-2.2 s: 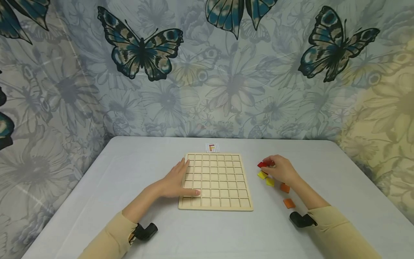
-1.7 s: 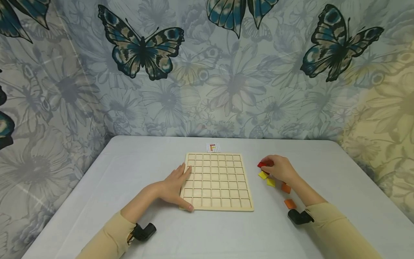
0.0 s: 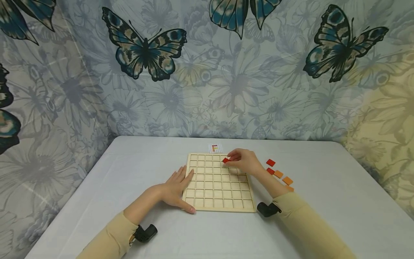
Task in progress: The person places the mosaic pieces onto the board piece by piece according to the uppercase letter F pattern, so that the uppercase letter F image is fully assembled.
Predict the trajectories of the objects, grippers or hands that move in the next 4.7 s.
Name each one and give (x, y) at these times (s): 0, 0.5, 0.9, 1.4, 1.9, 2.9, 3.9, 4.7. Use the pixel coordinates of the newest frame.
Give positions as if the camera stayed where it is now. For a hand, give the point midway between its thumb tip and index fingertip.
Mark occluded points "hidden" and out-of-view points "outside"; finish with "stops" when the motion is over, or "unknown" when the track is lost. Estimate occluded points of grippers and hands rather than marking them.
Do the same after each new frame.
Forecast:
red square tile: (226, 160) (214, 162) (211, 163) stops
right hand: (232, 161) (220, 164) (218, 165) (216, 165) (216, 163) (240, 157) (274, 161) (272, 160)

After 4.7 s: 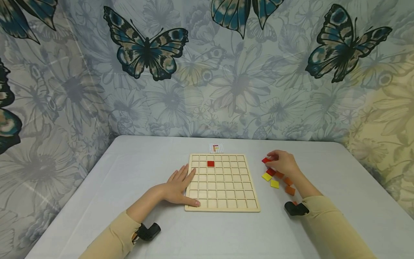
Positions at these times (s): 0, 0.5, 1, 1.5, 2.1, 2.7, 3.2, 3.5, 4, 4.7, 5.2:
red square tile: (266, 160) (257, 160) (242, 161) (231, 162) (223, 164) (220, 163) stops
right hand: (273, 160) (264, 160) (249, 160) (238, 162) (229, 165) (226, 163) (225, 163) (226, 163) (237, 162) (266, 168) (276, 173)

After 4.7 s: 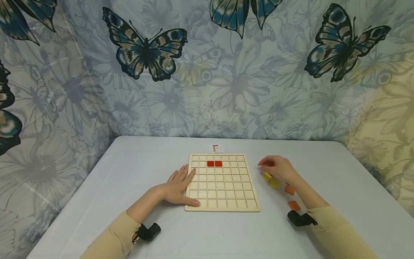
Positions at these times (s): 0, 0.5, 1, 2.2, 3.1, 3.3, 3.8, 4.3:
red square tile: (270, 170) (270, 170) (269, 168) (247, 165) (230, 163) (229, 163) stops
right hand: (266, 167) (275, 172) (274, 170) (252, 165) (235, 163) stops

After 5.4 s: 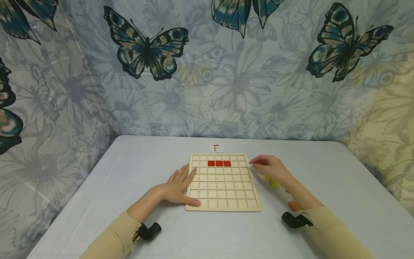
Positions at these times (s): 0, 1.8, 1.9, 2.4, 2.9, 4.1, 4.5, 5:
orange square tile: hidden (270, 170) (267, 170) (254, 170) (241, 170) (217, 171) (214, 170) (212, 170)
right hand: (257, 165) (276, 169) (273, 169) (260, 169) (247, 169) (223, 172) (219, 171) (217, 171)

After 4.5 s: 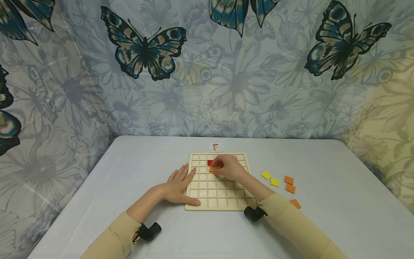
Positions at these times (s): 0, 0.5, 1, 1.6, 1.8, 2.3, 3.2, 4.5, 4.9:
orange square tile: (289, 180) (289, 180) (289, 180) (289, 180) hidden hidden (282, 178) (265, 175) (252, 175)
right hand: (218, 170) (216, 170) (228, 169) (253, 172) (261, 173) (284, 176) (286, 178) (271, 175) (258, 175)

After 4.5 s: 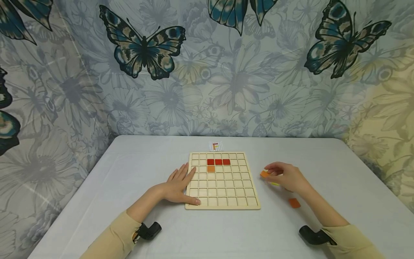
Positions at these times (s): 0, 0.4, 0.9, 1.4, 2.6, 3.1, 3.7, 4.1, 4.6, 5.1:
orange square tile: (265, 174) (252, 174) (240, 175) (226, 175) (211, 175) stops
right hand: (271, 174) (258, 174) (246, 175) (232, 176) (218, 177) (220, 176) (244, 175) (260, 176) (279, 182) (292, 187)

